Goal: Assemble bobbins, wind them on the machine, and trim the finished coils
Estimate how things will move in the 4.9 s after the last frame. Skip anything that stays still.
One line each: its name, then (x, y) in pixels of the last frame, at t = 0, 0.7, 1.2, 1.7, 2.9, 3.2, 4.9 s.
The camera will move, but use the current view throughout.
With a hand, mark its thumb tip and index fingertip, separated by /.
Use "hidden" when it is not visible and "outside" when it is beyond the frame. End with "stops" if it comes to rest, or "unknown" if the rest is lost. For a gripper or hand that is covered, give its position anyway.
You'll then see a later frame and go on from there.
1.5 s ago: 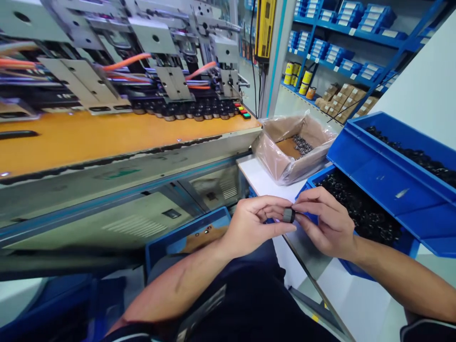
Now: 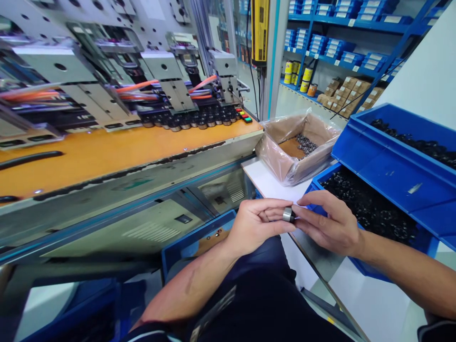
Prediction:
grey metal stator core: (287, 215) (294, 218) (267, 200) (267, 196) (276, 234) (234, 301) hidden
black plastic bobbin cap: hidden hidden hidden hidden (281, 228) (236, 288) hidden
left hand: (297, 233)/(293, 204) (298, 227)/(300, 213) (278, 214)/(265, 202) (278, 209)/(275, 189) (294, 264)/(284, 221) (247, 310)/(238, 303) (297, 144)/(295, 141)
right hand: (298, 220)/(291, 212) (314, 218)/(307, 207) unknown

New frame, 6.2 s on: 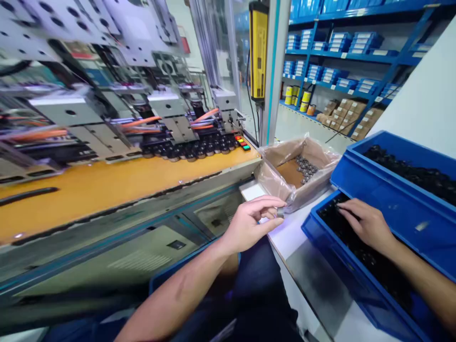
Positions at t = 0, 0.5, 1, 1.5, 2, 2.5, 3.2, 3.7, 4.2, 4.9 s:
grey metal stator core: (280, 213) (286, 266) (292, 262) (293, 267) (294, 269) (303, 262) (320, 242) (324, 239) (321, 244) (318, 250)
black plastic bobbin cap: hidden (302, 268) (298, 265) (300, 269) (304, 266) (309, 263) (326, 244) (330, 242) (327, 249) (325, 252)
left hand: (282, 220)/(285, 207) (291, 285)/(294, 255) (301, 283)/(297, 249) (302, 291)/(300, 255) (305, 297)/(301, 257) (315, 290)/(309, 249) (335, 265)/(328, 233) (338, 259)/(330, 229) (332, 267)/(328, 233) (332, 271)/(325, 240)
right hand: (342, 211)/(337, 208) (300, 282)/(302, 282) (304, 271)/(301, 265) (303, 276)/(300, 266) (307, 278)/(299, 274) (313, 273)/(308, 261) (328, 253)/(326, 241) (328, 249)/(330, 237) (328, 250)/(327, 244) (325, 259)/(325, 249)

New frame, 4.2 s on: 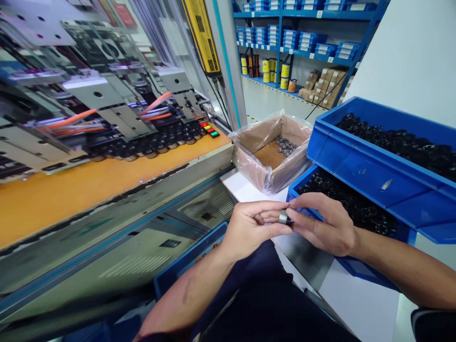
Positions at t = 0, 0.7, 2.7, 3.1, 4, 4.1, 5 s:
grey metal stator core: (284, 218) (280, 223) (234, 220) (228, 235) (207, 264) (187, 282) hidden
black plastic bobbin cap: (289, 220) (287, 224) (230, 220) (223, 236) hidden hidden hidden
black plastic bobbin cap: hidden hidden (304, 168) (235, 234) (214, 265) (194, 285) hidden
left hand: (293, 236)/(289, 206) (292, 240)/(286, 213) (245, 235)/(244, 208) (242, 254)/(236, 222) (213, 297)/(214, 249) (192, 320)/(196, 264) unknown
right hand: (293, 221)/(289, 216) (289, 230)/(285, 221) (296, 194)/(294, 192) (243, 238)/(232, 240) (228, 270)/(211, 263) (210, 284)/(191, 279) unknown

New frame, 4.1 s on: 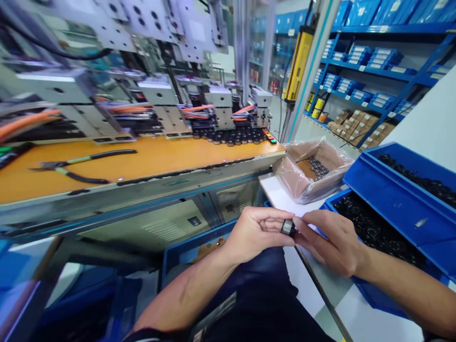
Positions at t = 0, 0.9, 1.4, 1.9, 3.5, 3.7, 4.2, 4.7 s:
grey metal stator core: (288, 227) outside outside hidden hidden hidden hidden hidden
cutting pliers with black and green handles: (70, 166) (70, 166) (70, 166) (70, 166) outside (30, 87) outside outside

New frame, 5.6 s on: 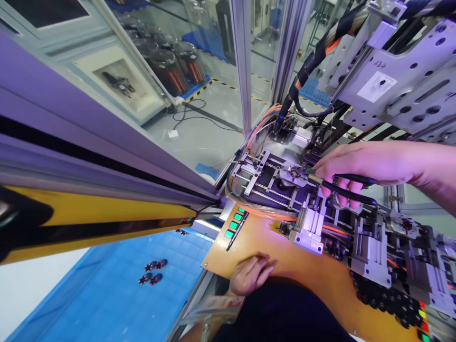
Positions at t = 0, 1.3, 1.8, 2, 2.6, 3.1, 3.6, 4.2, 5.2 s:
cutting pliers with black and green handles: (326, 181) hidden hidden hidden (345, 306) (330, 294) stops
copper-wound stator coil: (294, 173) (294, 173) (294, 173) (294, 173) (295, 173) (369, 288) outside outside outside
left hand: (271, 265)/(271, 260) (272, 265)/(273, 262) (271, 262)/(273, 263) (272, 227)/(270, 228) (294, 184)/(295, 178) (370, 305)/(371, 311) unknown

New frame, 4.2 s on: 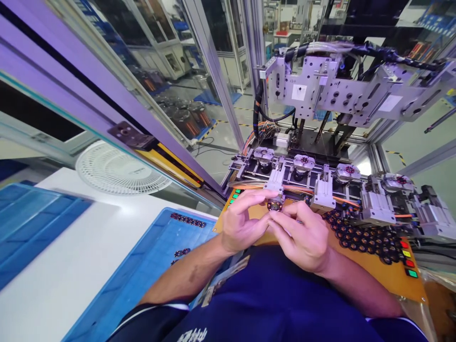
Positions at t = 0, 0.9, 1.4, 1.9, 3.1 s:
cutting pliers with black and green handles: (297, 225) (297, 225) (297, 225) (297, 225) (288, 227)
copper-wound stator coil: (275, 204) (268, 231) (247, 260) hidden hidden
left hand: (275, 214)/(261, 200) (268, 231)/(256, 234) (257, 261)/(256, 257) (260, 260)/(258, 257) (284, 242)/(301, 228)
right hand: (276, 220)/(271, 217) (269, 247)/(264, 249) (304, 266)/(300, 269) (327, 264)/(322, 264) unknown

